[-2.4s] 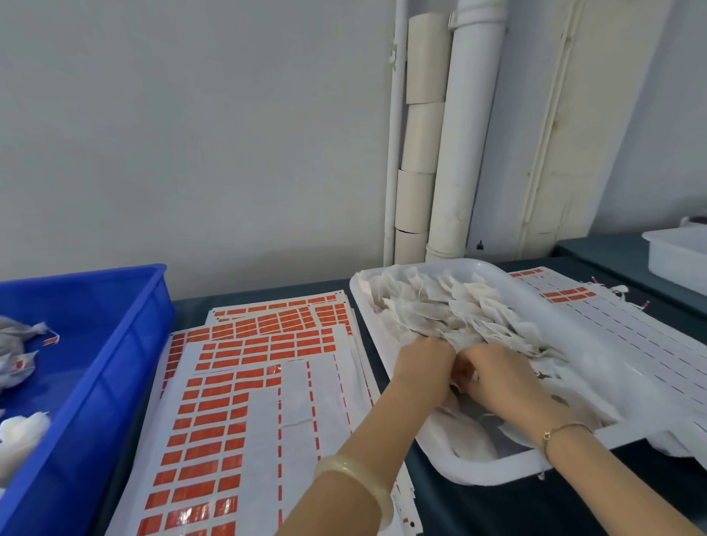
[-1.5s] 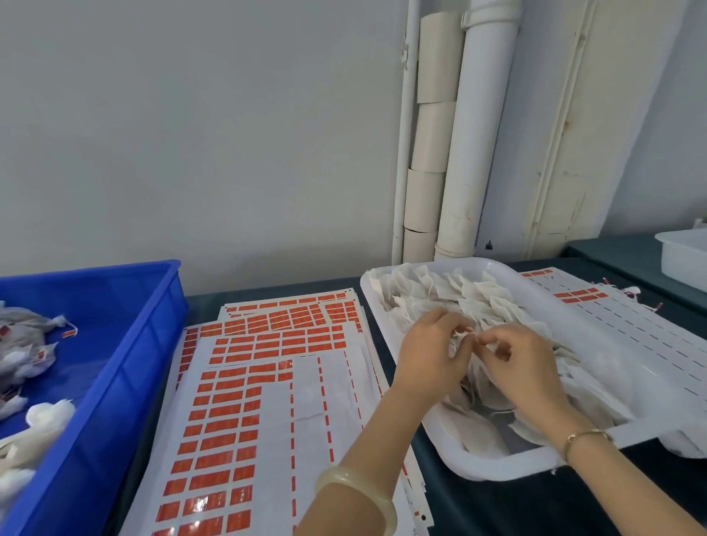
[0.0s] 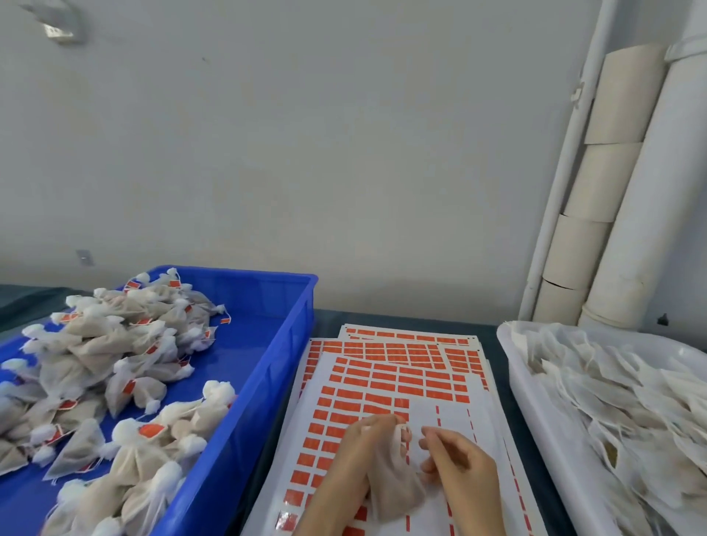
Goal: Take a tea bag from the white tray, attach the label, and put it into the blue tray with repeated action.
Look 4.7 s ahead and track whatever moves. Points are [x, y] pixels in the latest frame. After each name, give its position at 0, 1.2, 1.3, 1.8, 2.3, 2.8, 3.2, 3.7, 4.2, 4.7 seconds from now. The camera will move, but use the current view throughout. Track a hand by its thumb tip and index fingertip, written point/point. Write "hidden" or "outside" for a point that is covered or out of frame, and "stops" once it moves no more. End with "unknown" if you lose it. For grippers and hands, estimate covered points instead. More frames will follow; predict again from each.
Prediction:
white tea bag: [393, 481] [395, 476] [400, 480] [419, 462] [393, 423] [385, 417] [403, 425] [408, 439] [410, 449] [406, 447]
left hand: [395, 419]/[399, 425] [422, 427]/[422, 432] [428, 426]/[427, 425] [443, 470]/[441, 453] [404, 406]/[417, 408] [401, 417]/[401, 416] [409, 432]/[415, 424] [406, 413]/[418, 422] [413, 421]/[418, 436] [403, 416]/[404, 427]
right hand: [422, 437]/[423, 432] [436, 430]/[443, 432] [457, 420]/[453, 424] [487, 408]/[473, 400] [453, 430]/[447, 433] [413, 441]/[410, 441] [407, 443]/[403, 455] [413, 434]/[414, 420] [419, 435]/[427, 421] [414, 436]/[425, 430]

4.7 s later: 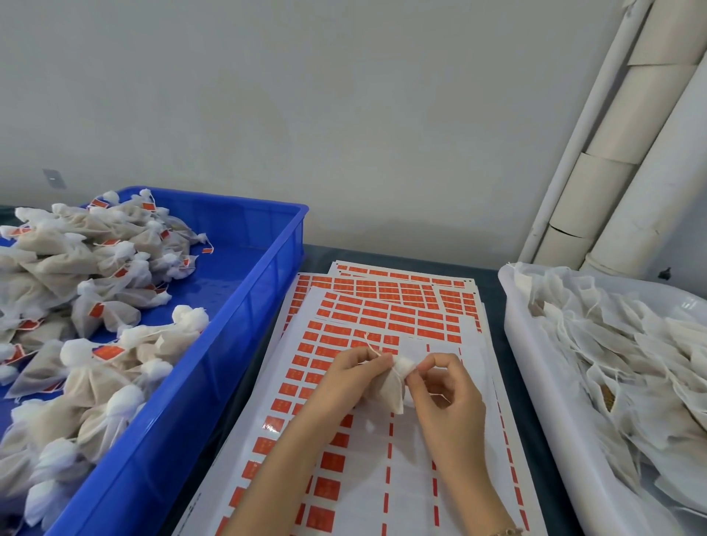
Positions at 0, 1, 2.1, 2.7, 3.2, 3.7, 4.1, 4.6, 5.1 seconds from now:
white tea bag: [393, 382] [395, 391] [393, 388] [395, 396] [384, 361] [387, 362] [385, 376] [383, 372] [392, 379]
left hand: [392, 351]/[392, 363] [395, 358]/[401, 374] [401, 358]/[402, 356] [418, 380]/[413, 394] [400, 369]/[404, 347] [385, 341]/[398, 338] [385, 349]/[393, 348] [381, 345]/[394, 352] [395, 353]/[406, 378]
right hand: [403, 371]/[415, 366] [404, 386]/[404, 370] [400, 382]/[406, 368] [422, 380]/[427, 364] [405, 380]/[403, 372] [412, 361]/[413, 351] [415, 366]/[402, 359] [398, 371]/[396, 351] [401, 367]/[404, 353]

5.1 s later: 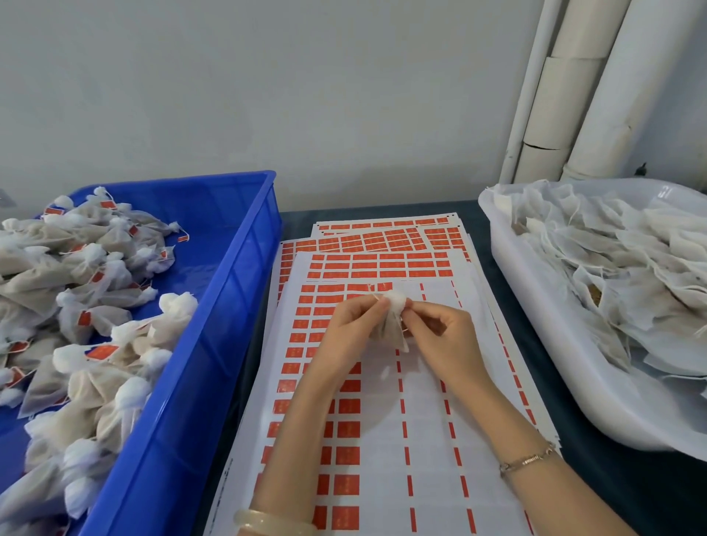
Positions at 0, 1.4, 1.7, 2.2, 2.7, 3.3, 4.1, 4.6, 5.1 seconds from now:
white tea bag: [391, 320] [390, 331] [394, 333] [385, 326] [394, 340] [375, 339] [343, 308] hidden hidden
left hand: [389, 296]/[403, 317] [395, 298]/[391, 290] [399, 302]/[405, 299] [383, 292]/[381, 292] [403, 290]/[413, 302] [385, 298]/[394, 310] [357, 286]/[366, 281] [369, 285]/[384, 278] [391, 302]/[385, 285]
right hand: [398, 308]/[398, 294] [399, 317]/[403, 297] [401, 318]/[406, 298] [403, 306]/[405, 301] [403, 301]/[406, 300] [421, 295]/[421, 300] [411, 297]/[414, 295] [387, 306]/[389, 275] [387, 308]/[390, 276]

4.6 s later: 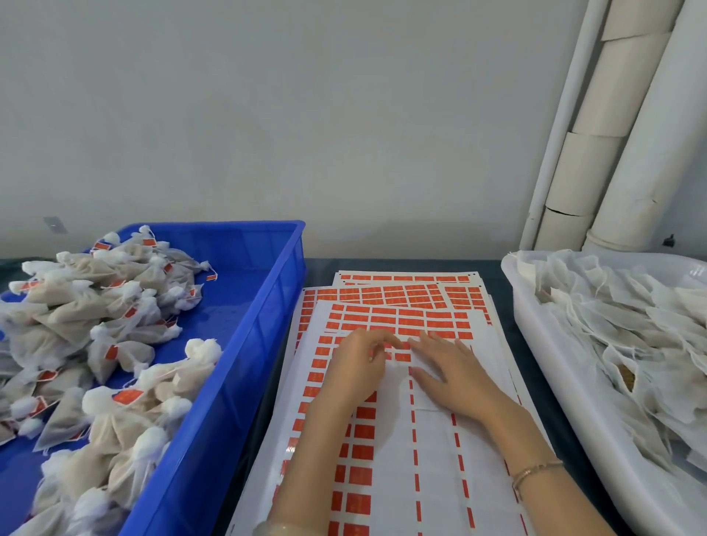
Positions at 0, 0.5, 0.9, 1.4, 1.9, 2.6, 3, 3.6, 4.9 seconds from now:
white tea bag: hidden hidden hidden hidden [387, 341] hidden hidden [389, 339] [365, 338]
red label sticker: [402, 357] [402, 357] [402, 357] [402, 357] [402, 357] [402, 357] [402, 357] [405, 361] [367, 336]
left hand: [388, 343]/[403, 337] [409, 361]/[403, 342] [408, 360]/[403, 343] [408, 358]/[405, 344] [410, 364]/[407, 349] [405, 367]/[394, 338] [404, 366]/[394, 345] [412, 359]/[410, 347] [362, 319]/[358, 317]
right hand: [405, 366]/[408, 333] [405, 368]/[409, 334] [410, 366]/[413, 335] [409, 366]/[414, 339] [410, 368]/[412, 340] [414, 373]/[421, 336] [410, 370]/[418, 347] stops

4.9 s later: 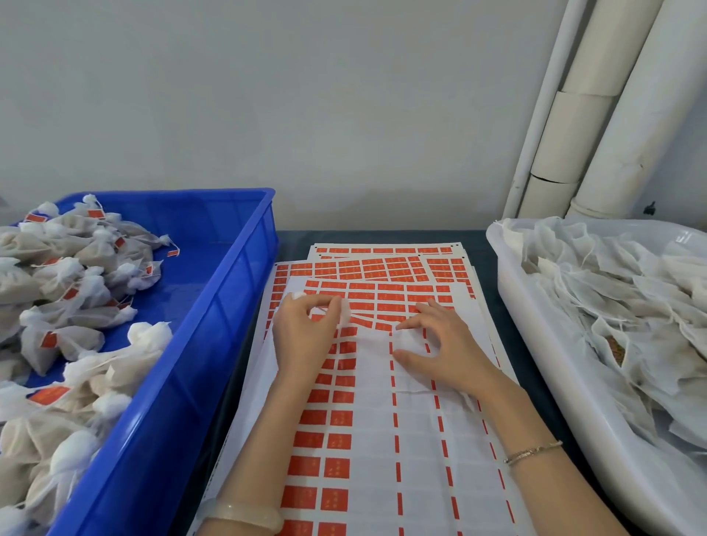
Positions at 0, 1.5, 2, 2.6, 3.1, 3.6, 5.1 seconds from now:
white tea bag: [341, 315] [348, 350] [363, 330] [368, 331] [362, 328] [354, 327] [344, 361]
red label sticker: [344, 313] [404, 296] [418, 303] [399, 321] [397, 324] [394, 320] [386, 326]
left hand: [338, 295]/[333, 293] [367, 309]/[379, 305] [396, 327]/[397, 323] [404, 328]/[405, 324] [399, 322]/[393, 315] [393, 319]/[389, 326] [381, 313]/[374, 330]
right hand: [389, 347]/[396, 322] [412, 295]/[374, 332] [423, 291]/[420, 297] [398, 316]/[398, 313] [397, 319]/[398, 312] [412, 294]/[396, 296] [397, 324]/[392, 308]

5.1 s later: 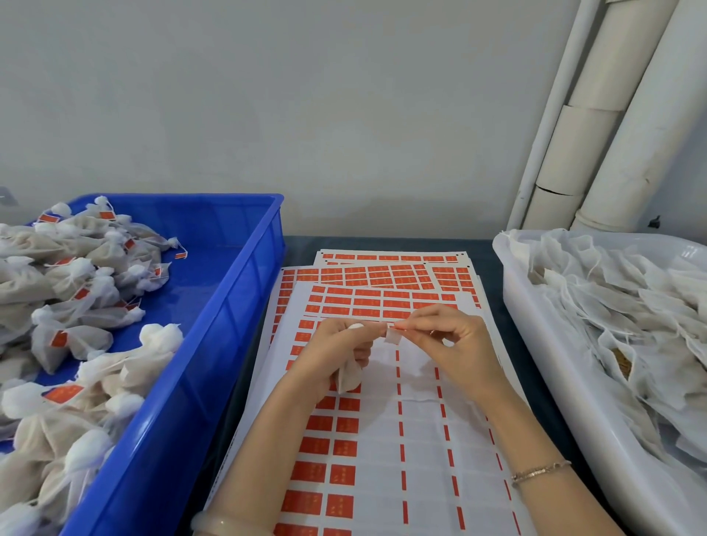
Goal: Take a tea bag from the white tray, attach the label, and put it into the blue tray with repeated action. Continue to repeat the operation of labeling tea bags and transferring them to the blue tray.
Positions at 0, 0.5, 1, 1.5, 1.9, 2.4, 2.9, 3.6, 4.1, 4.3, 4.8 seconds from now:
white tea bag: [350, 367] [347, 372] [352, 364] [359, 352] [368, 352] [373, 357] [232, 287] hidden hidden hidden hidden
red label sticker: [393, 334] [391, 334] [394, 334] [397, 332] [405, 335] [392, 330] [256, 287] hidden hidden hidden hidden
white tea bag: hidden hidden hidden hidden hidden hidden hidden hidden hidden [637, 362] [626, 317]
left hand: [388, 321]/[381, 337] [386, 325]/[377, 329] [385, 317]/[382, 331] [396, 329]/[390, 334] [395, 330]/[390, 311] [386, 339]/[382, 337] [216, 281]/[231, 293] [217, 299]/[240, 285] [612, 342]/[639, 318] [596, 348]/[636, 323] [639, 274]/[618, 287]
right hand: [405, 332]/[400, 315] [397, 338]/[391, 324] [396, 326]/[397, 312] [400, 325]/[402, 323] [407, 328]/[408, 324] [389, 336]/[387, 325] [214, 288]/[222, 281] [227, 371]/[210, 336] [640, 362]/[646, 339] [613, 383]/[651, 357] [649, 278]/[654, 269]

